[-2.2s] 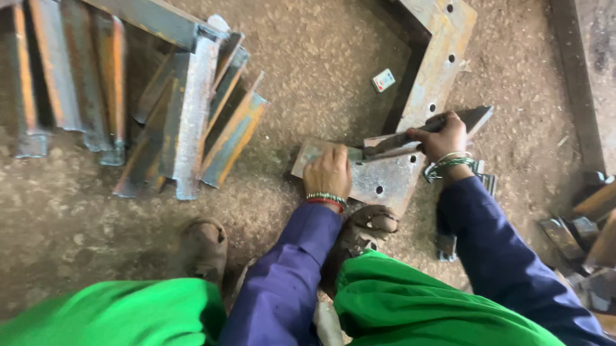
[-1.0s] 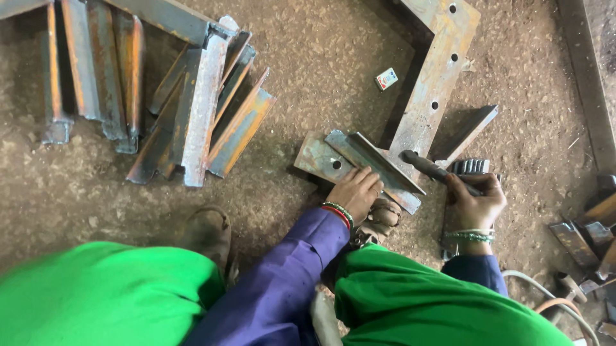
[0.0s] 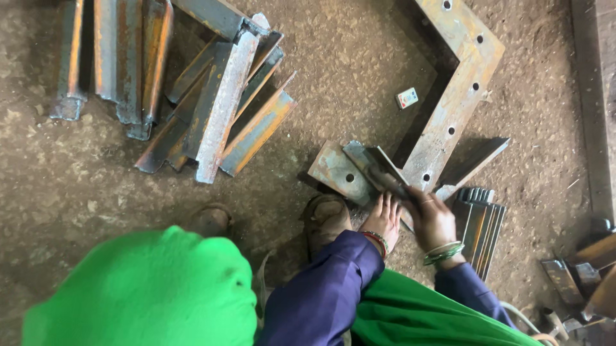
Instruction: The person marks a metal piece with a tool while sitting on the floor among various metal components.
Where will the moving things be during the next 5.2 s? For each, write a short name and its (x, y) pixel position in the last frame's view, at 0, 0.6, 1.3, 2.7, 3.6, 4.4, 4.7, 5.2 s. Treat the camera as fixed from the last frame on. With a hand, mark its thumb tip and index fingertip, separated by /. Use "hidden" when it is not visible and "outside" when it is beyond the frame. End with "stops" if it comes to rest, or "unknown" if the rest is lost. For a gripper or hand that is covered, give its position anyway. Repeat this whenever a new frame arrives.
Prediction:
dark steel chisel: (397, 188) (385, 187) (370, 158) (394, 193) (380, 182) (382, 183) (368, 171) (382, 158)
notched steel angle piece: (378, 175) (379, 173) (374, 174) (392, 179) (389, 181) (385, 177) stops
left hand: (395, 229)/(399, 206) (399, 227)/(399, 213) (386, 204)/(400, 193) (405, 240)/(402, 224) (405, 243)/(401, 231) (400, 240)/(398, 223) stops
right hand: (407, 203)/(411, 190) (385, 201)/(389, 179) (377, 182)/(386, 162) (392, 207)/(401, 188) (385, 199)/(393, 179) (389, 201)/(395, 183) (377, 194)/(382, 174) (386, 183)/(394, 166)

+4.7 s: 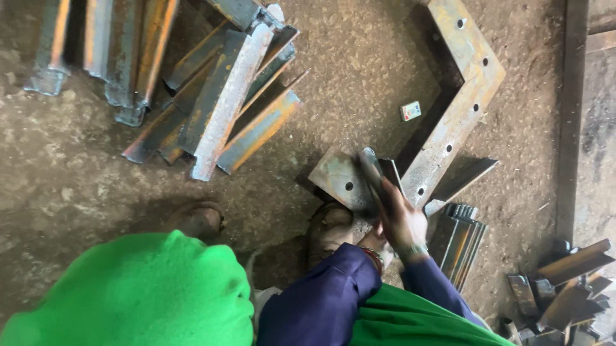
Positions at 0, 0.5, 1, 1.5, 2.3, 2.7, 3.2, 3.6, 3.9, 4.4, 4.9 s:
dark steel chisel: (374, 178) (388, 166) (389, 167) (388, 181) (386, 181) (396, 193) (441, 211) (437, 242) (446, 259) (438, 222) (399, 220)
notched steel angle piece: (385, 183) (384, 185) (383, 187) (386, 182) (385, 187) (388, 188) (404, 205) (394, 196) (399, 195) (393, 193) (376, 196)
left hand: (392, 249)/(394, 235) (392, 251)/(393, 233) (395, 250)/(395, 232) (394, 250)/(394, 232) (397, 250)/(397, 230) (393, 251)/(393, 233) (393, 248)/(391, 234) (404, 246)/(382, 249) (399, 242)/(389, 238) (359, 209)/(355, 187) (348, 225)/(335, 211)
right hand: (381, 203)/(388, 183) (390, 192)/(400, 176) (390, 190)/(399, 172) (389, 203)/(398, 187) (390, 204)/(400, 190) (396, 206)/(407, 195) (442, 228)/(454, 218) (440, 259)/(449, 249) (452, 282)/(462, 273) (442, 234)/(454, 225) (400, 229)/(412, 214)

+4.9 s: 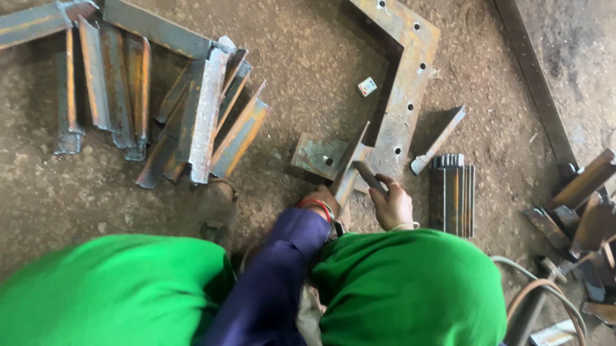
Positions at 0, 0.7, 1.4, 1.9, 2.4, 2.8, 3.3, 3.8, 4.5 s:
dark steel chisel: (371, 179) (363, 167) (365, 171) (363, 152) (405, 123) (352, 165) (349, 137) (330, 147) (341, 151)
notched steel angle piece: (350, 168) (345, 168) (345, 170) (345, 175) (339, 179) (330, 196) (322, 191) (322, 192) (330, 196)
left hand: (334, 200)/(321, 194) (331, 206)/(315, 193) (331, 207)/(314, 193) (332, 210)/(325, 209) (337, 210)/(326, 208) (321, 215)/(311, 217) (308, 214)/(295, 215) (310, 213)/(300, 216) (321, 215)/(309, 217)
right hand: (373, 185)/(380, 170) (365, 172)/(372, 162) (368, 174)/(376, 163) (363, 158)/(372, 150) (415, 128)/(417, 116) (361, 163)/(360, 152) (346, 136)/(358, 118) (330, 137)/(337, 120) (341, 143)/(356, 130)

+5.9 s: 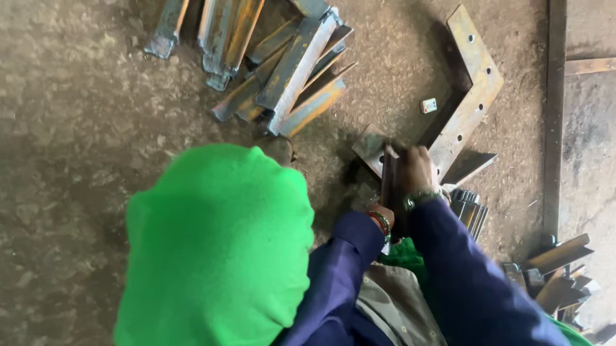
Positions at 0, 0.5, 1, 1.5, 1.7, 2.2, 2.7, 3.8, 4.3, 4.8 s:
dark steel chisel: (400, 154) (409, 161) (416, 177) (418, 162) (404, 172) (406, 163) (410, 157) (409, 154) (399, 179) (404, 218)
left hand: (397, 227)/(390, 222) (398, 229)/(394, 229) (392, 229)/(388, 230) (390, 221)/(380, 220) (387, 216)/(378, 218) (388, 213)/(377, 217) (381, 214)/(371, 217) (386, 214)/(378, 217) (387, 213)/(385, 212) (394, 178)/(392, 188)
right hand: (402, 161)/(408, 154) (414, 174)/(419, 165) (418, 179)/(421, 169) (418, 171)/(420, 163) (407, 184)/(412, 172) (409, 176)/(408, 164) (412, 175)/(408, 150) (409, 180)/(412, 163) (403, 194)/(406, 180) (415, 242)/(407, 215)

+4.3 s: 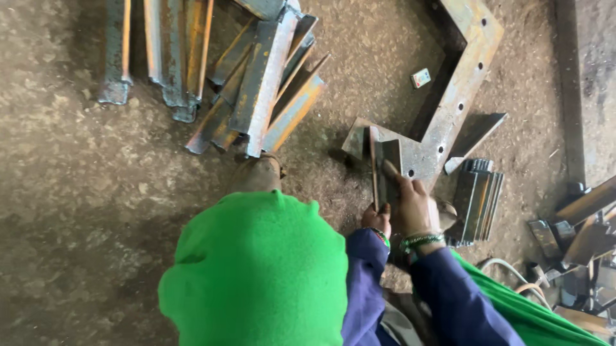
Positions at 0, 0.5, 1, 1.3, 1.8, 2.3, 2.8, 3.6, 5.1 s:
dark steel chisel: (393, 173) (405, 213) (442, 218) (433, 209) (572, 333) (560, 318) hidden hidden (407, 135)
notched steel angle piece: (384, 175) (388, 171) (399, 170) (382, 155) (478, 153) (487, 162) stops
notched steel angle piece: (265, 82) (265, 82) (265, 82) (265, 82) (265, 82) (265, 82) (265, 82) (266, 63) (376, 153)
left hand: (390, 203)/(388, 202) (387, 174)/(389, 181) (385, 173)/(387, 182) (390, 172)/(389, 183) (499, 169)/(464, 171) (508, 139)/(489, 122) (375, 48)/(345, 37) (282, 104)/(263, 91) (381, 152)/(382, 167)
right hand: (399, 188)/(400, 172) (421, 236)/(408, 209) (452, 234)/(454, 208) (444, 226)/(438, 214) outside/(583, 321) (581, 342)/(573, 314) (556, 295)/(554, 272) (526, 264)/(525, 245) (406, 158)/(405, 127)

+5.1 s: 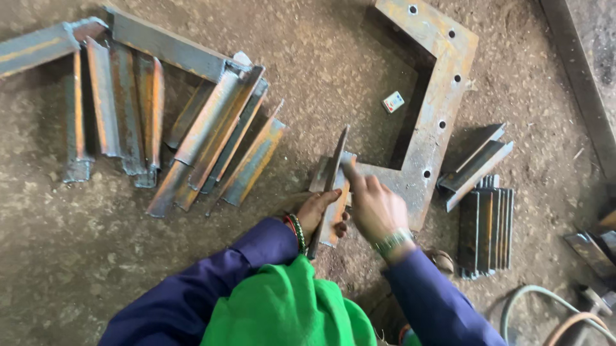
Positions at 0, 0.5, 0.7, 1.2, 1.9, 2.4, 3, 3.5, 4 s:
dark steel chisel: (350, 173) (347, 164) (345, 185) (346, 159) (347, 162) (355, 168) (351, 175) (342, 160) (345, 176)
notched steel angle piece: (333, 192) (328, 191) (326, 191) (329, 190) (328, 189) (328, 188) (325, 187) stops
left hand: (338, 191)/(347, 204) (334, 189)/(343, 201) (334, 190)/(341, 201) (335, 190)/(341, 201) (337, 189)/(345, 201) (338, 189)/(346, 197) (336, 189)/(341, 195) stops
right hand: (355, 196)/(347, 166) (353, 185)/(346, 158) (346, 202)/(338, 176) (358, 179)/(341, 153) (356, 184)/(350, 161) (371, 181)/(353, 169) (365, 185)/(347, 160) (349, 188)/(345, 158) (349, 194)/(342, 160)

